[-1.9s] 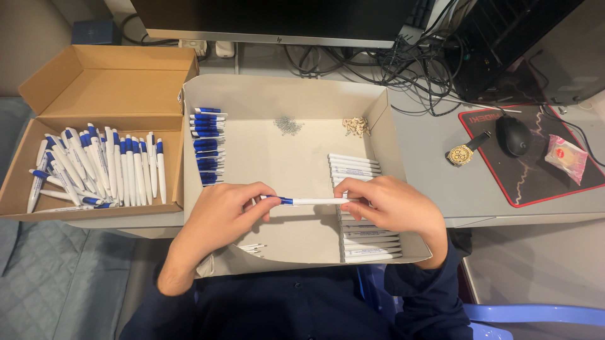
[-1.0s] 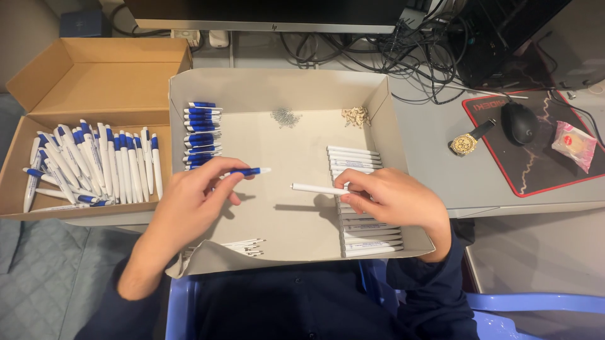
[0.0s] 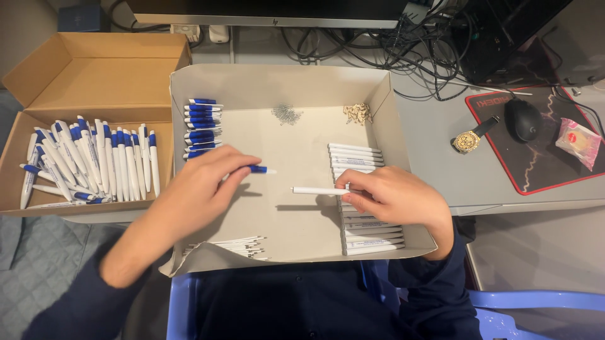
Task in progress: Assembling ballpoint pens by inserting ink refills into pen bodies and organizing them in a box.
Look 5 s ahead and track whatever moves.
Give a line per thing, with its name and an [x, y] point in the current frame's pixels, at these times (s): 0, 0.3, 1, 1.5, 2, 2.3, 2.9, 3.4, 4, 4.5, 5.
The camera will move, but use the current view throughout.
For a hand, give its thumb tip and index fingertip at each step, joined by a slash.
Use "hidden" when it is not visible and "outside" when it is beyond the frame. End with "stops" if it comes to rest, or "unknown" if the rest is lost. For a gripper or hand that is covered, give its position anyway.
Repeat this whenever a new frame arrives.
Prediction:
blue pen cap with white clicker: [255, 169] [231, 116] hidden hidden hidden hidden hidden hidden hidden hidden hidden
thin white ink refill: hidden hidden hidden hidden hidden [283, 184] [264, 181] [246, 200] hidden hidden hidden
left hand: [245, 167]/[258, 165] [222, 118]/[223, 119] [183, 120]/[188, 129] [226, 141]/[222, 134] [285, 186]/[275, 190] [262, 182]/[250, 186] [224, 185]/[211, 185] [206, 197]/[200, 197] [193, 233]/[196, 234] [187, 235]/[196, 229] [262, 207]/[262, 197]

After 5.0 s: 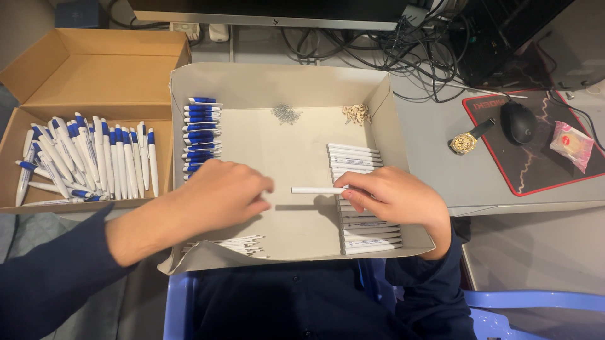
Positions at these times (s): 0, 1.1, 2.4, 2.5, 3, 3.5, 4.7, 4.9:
white pen barrel: [320, 190] [318, 196] [321, 192] [321, 193] [321, 192] [336, 179] [352, 173] [353, 177]
left hand: [262, 204]/[261, 194] [279, 204]/[281, 210] [265, 110]/[262, 111] [267, 108]/[265, 110] [268, 107]/[271, 112] [242, 120]/[241, 126] [194, 150]/[196, 153] [195, 149]/[197, 155]
right hand: [348, 189]/[342, 196] [347, 191]/[339, 198] [350, 190]/[339, 194] [351, 190]/[339, 195] [351, 188]/[341, 194] [362, 178]/[349, 178] [373, 170]/[372, 170] [375, 170]/[376, 174]

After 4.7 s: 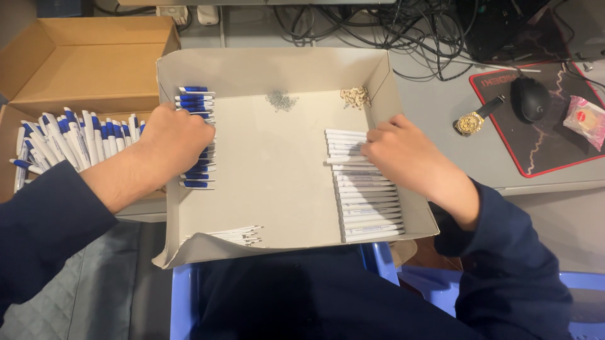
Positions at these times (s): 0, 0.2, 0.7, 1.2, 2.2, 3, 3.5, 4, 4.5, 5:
blue pen cap with white clicker: hidden hidden hidden [233, 122] hidden hidden [207, 134] [205, 130] hidden hidden
left hand: [189, 141]/[191, 145] [190, 140]/[192, 147] [197, 138]/[201, 135] [224, 128]/[230, 120] [184, 124]/[185, 128] [188, 127]/[193, 127] [202, 133]/[203, 133] [199, 131]/[201, 130] [182, 118]/[179, 123] [139, 61]/[132, 69]
right hand: [375, 156]/[374, 156] [377, 155]/[378, 160] [378, 162]/[375, 166] [379, 166]/[367, 171] [359, 176]/[367, 171] stops

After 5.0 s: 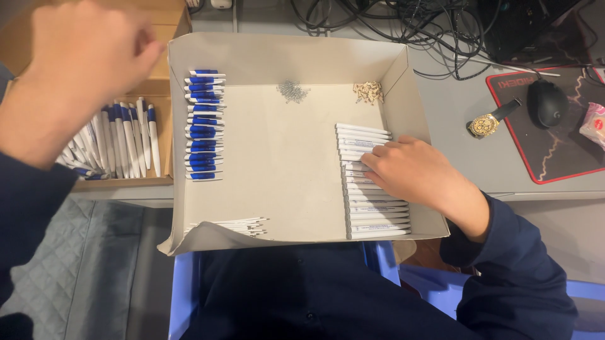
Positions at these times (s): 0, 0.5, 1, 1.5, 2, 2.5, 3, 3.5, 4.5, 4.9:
white and blue ballpoint pen: hidden hidden hidden hidden hidden hidden [153, 115] [120, 61] [311, 176] [313, 174]
left hand: [151, 41]/[143, 48] [159, 130]/[127, 158] [162, 139]/[151, 160] [163, 124]/[163, 134] [164, 131]/[164, 152] [159, 129]/[161, 153] [153, 116]/[147, 135] [146, 84]/[155, 76] [261, 191]/[269, 179] [270, 186]/[279, 172]
right hand: [368, 173]/[379, 167] [368, 171]/[379, 168] [369, 172]/[377, 167] [367, 175]/[373, 167] [364, 173]/[371, 167] [364, 173]/[374, 165] [363, 172]/[370, 164] [355, 167]/[353, 157] [361, 175]/[364, 186] [361, 170]/[366, 188]

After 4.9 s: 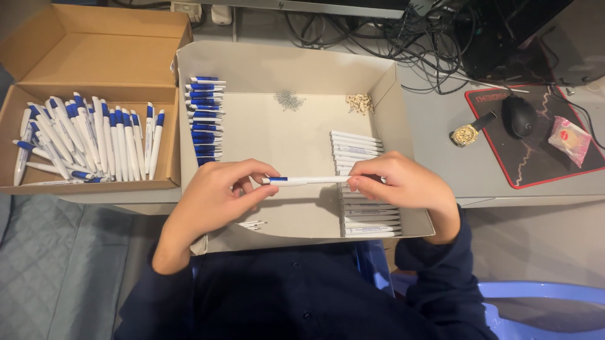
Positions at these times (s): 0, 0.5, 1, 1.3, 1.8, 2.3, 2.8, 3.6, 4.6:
left hand: [268, 191]/[277, 178] [273, 188]/[281, 174] [271, 188]/[282, 180] [271, 191]/[282, 184] [273, 191]/[284, 188] [273, 190]/[284, 183] [271, 190]/[282, 182] [273, 190]/[284, 186] [274, 187]/[281, 167]
right hand: [353, 176]/[357, 193] [350, 176]/[363, 191] [352, 172]/[365, 194] [352, 173]/[363, 193] [351, 173]/[365, 191] [349, 168]/[367, 186] [349, 169]/[365, 188] [351, 169]/[364, 188] [351, 164]/[374, 188]

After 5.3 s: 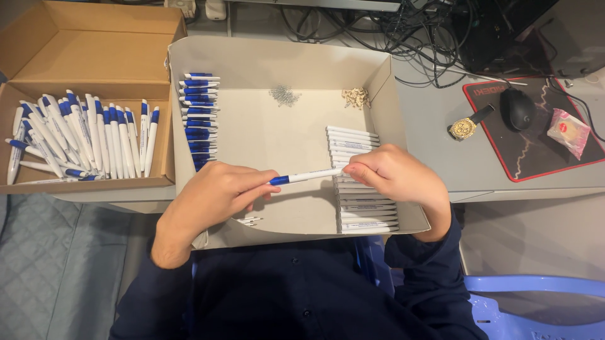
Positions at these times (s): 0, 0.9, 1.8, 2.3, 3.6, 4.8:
left hand: [269, 189]/[285, 176] [269, 180]/[277, 189] [270, 176]/[268, 200] [269, 188]/[277, 169] [271, 187]/[273, 189] [269, 177]/[268, 200]
right hand: [349, 160]/[371, 182] [347, 163]/[360, 184] [345, 172]/[341, 178] [347, 164]/[349, 182] [346, 167]/[349, 185] [346, 177]/[344, 179]

